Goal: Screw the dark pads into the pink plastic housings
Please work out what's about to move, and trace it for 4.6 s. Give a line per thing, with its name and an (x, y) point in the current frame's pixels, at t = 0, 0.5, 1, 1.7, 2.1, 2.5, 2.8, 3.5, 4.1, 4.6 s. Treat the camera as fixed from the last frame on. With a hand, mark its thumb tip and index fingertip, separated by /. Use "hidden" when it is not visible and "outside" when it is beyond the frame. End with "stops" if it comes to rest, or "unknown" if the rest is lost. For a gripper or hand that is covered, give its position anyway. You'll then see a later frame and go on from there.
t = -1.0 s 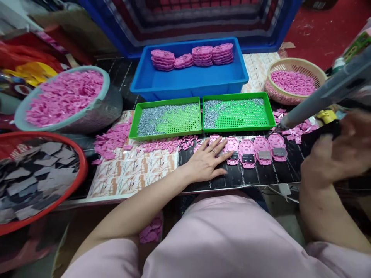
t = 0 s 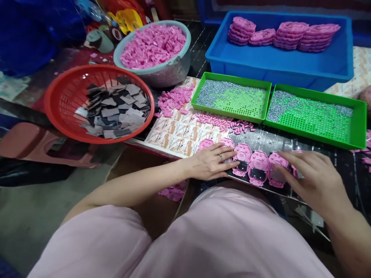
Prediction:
left hand: (228, 176)/(238, 164) (227, 176)/(235, 166) (224, 174)/(230, 158) (224, 173)/(230, 158) (224, 174)/(229, 158) (223, 173)/(228, 157) (222, 172)/(228, 156) (223, 171)/(227, 156) (221, 172)/(227, 156) (249, 177)/(251, 166)
right hand: (277, 166)/(276, 153) (251, 132)/(251, 135) (209, 136)/(211, 135) (205, 139)/(212, 136) (191, 119)/(198, 118) (206, 127)/(212, 125) (221, 137)/(225, 136) (220, 139)/(230, 132) (223, 129)/(224, 128) (241, 141)/(245, 140)

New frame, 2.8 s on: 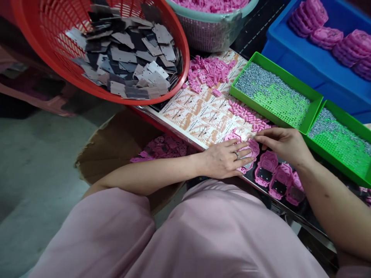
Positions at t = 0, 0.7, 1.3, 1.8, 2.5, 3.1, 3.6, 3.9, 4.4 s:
left hand: (244, 174)/(253, 159) (244, 173)/(252, 159) (245, 174)/(253, 159) (270, 187)/(273, 175) (267, 184)/(271, 175) (274, 193)/(281, 180) (281, 194)/(285, 185) (280, 194)/(286, 185) (276, 193)/(283, 184)
right hand: (255, 138)/(255, 137) (246, 137)/(257, 133) (257, 128)/(255, 127) (276, 149)/(275, 148) (270, 140)/(271, 139) (290, 142)/(288, 138) (282, 158)/(279, 158) (276, 159)/(284, 153) (270, 137)/(268, 136)

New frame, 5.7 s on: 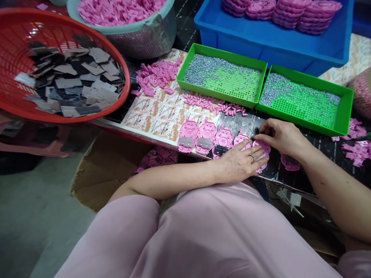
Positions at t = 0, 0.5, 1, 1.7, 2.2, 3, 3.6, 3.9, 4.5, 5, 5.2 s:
pink housing with gray pad: (290, 160) (290, 160) (288, 150) (280, 159) stops
small pink plastic clip: hidden hidden hidden hidden hidden (325, 151) (328, 161) (325, 163) (284, 148) (275, 145) (284, 148)
left hand: (260, 170)/(268, 158) (258, 170)/(266, 158) (288, 182)/(301, 161) (276, 173)/(285, 169) (277, 177)/(285, 170) (279, 178)/(286, 170) (278, 176)/(288, 169) (276, 174)/(285, 168) (277, 174)/(282, 167) (274, 172)/(283, 166) (274, 172)/(282, 168)
right hand: (254, 137)/(261, 133) (243, 116)/(245, 117) (299, 131)/(296, 128) (271, 142)/(274, 142) (323, 148)/(312, 147) (324, 159)/(328, 150) (329, 164)/(330, 161) (327, 167)/(322, 162) (288, 149)/(283, 148) (280, 151)/(276, 149) (313, 150)/(304, 144)

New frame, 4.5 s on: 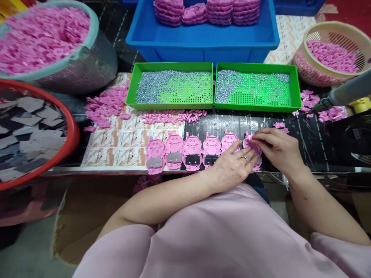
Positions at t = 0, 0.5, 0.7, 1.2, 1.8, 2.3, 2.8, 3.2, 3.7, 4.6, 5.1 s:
small pink plastic clip: hidden hidden hidden hidden hidden (285, 137) (279, 142) (274, 146) (261, 139) (230, 137) (230, 137)
left hand: (253, 165)/(257, 157) (250, 164)/(256, 156) (250, 165)/(256, 157) (254, 167)/(257, 158) (255, 167)/(258, 157) (253, 167)/(258, 157) (254, 170)/(259, 159) (235, 164)/(240, 156) (228, 165)/(235, 157) stops
right hand: (254, 139)/(251, 138) (250, 142)/(246, 141) (275, 132)/(268, 129) (295, 113)/(295, 112) (313, 134)/(311, 123) (298, 137)/(298, 132) (282, 141)/(280, 131) (283, 148)/(282, 141) (268, 147)/(262, 139) (253, 135)/(248, 128) (275, 132)/(274, 127)

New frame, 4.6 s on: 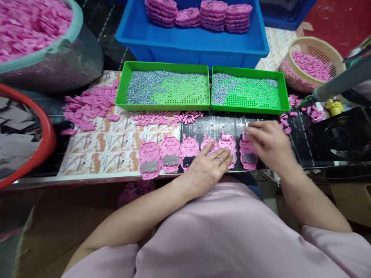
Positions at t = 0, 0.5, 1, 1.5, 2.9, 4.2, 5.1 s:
left hand: (227, 165)/(233, 159) (229, 164)/(234, 158) (221, 163)/(224, 167) (202, 164)/(203, 156) (208, 172)/(214, 163) (122, 126)/(129, 124) (110, 101)/(115, 93)
right hand: (249, 136)/(244, 130) (269, 133)/(268, 129) (229, 164)/(223, 155) (218, 149)/(213, 145) (216, 145)/(211, 144) (190, 145)/(181, 142) (189, 148)/(178, 144)

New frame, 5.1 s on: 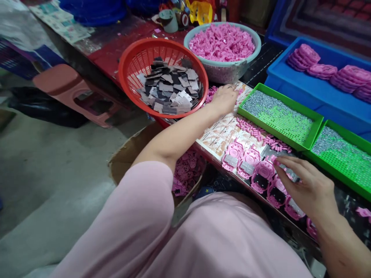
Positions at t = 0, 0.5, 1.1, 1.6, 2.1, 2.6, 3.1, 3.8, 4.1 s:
bunch of small pink plastic pieces: (225, 96) (222, 113) (218, 125) (220, 119) stops
left hand: (234, 99)/(238, 95) (232, 114)/(235, 112) (232, 123)/(237, 123) (255, 184)/(264, 180) (255, 182)/(264, 179) (256, 182)/(264, 179) (256, 182)/(263, 181) (252, 182)/(259, 175) (252, 182)/(259, 175)
right hand: (276, 168)/(277, 161) (277, 173)/(275, 167) (275, 162)/(273, 156) (272, 168)/(269, 162) (273, 169)/(270, 167) (269, 154)/(265, 150) (259, 144)/(256, 146) (249, 144)/(245, 144) (249, 145)/(246, 146)

